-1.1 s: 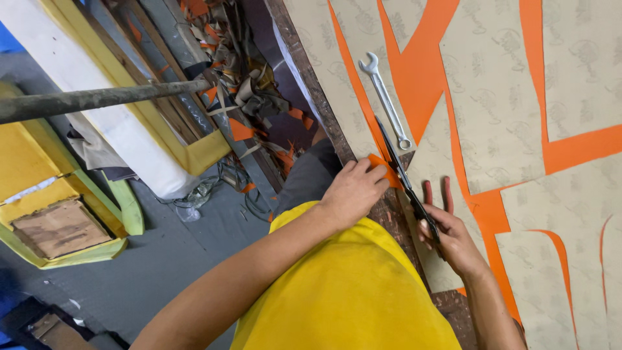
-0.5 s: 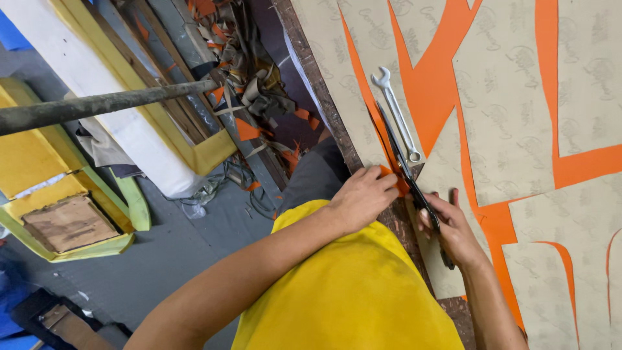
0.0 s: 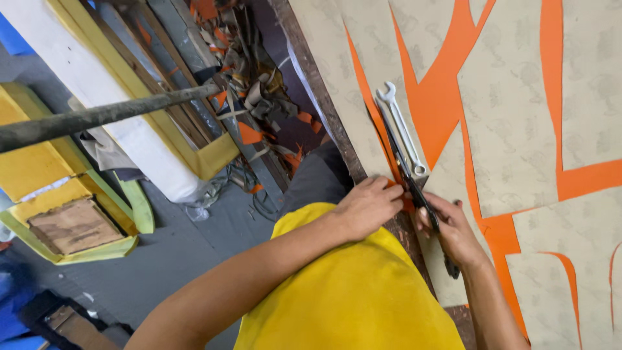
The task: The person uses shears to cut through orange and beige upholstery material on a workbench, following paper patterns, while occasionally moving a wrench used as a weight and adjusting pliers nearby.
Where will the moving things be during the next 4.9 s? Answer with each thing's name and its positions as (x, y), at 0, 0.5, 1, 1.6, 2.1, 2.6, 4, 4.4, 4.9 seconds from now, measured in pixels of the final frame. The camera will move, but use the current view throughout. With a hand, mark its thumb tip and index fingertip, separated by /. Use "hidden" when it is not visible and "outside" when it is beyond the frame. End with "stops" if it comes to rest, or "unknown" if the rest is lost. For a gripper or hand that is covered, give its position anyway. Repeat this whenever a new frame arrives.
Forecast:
black-handled shears: (413, 187) (411, 175) (403, 167) (401, 150) (405, 137) (397, 126) (388, 103) (383, 90) (378, 83)
long narrow beige paper pattern: (350, 97) (350, 97) (350, 97) (338, 71) (339, 56) (334, 53) (327, 41) stops
orange upholstery strip: (401, 192) (402, 190) (391, 187) (391, 187) (391, 187) (391, 187) (399, 183) stops
left hand: (384, 215)/(394, 208) (380, 209)/(392, 201) (336, 41)/outside (327, 23)/outside (345, 66)/(344, 53) (365, 64)/(362, 63) (360, 76)/(362, 81) (359, 80)/(361, 85) (358, 86)/(360, 90)
right hand: (421, 211)/(410, 197) (417, 195)/(406, 181) (414, 195)/(402, 184) (407, 175)/(396, 165) (413, 162)/(401, 154) (408, 154)/(397, 146) (400, 137)/(394, 124) (393, 124)/(386, 112) (389, 118)/(380, 104)

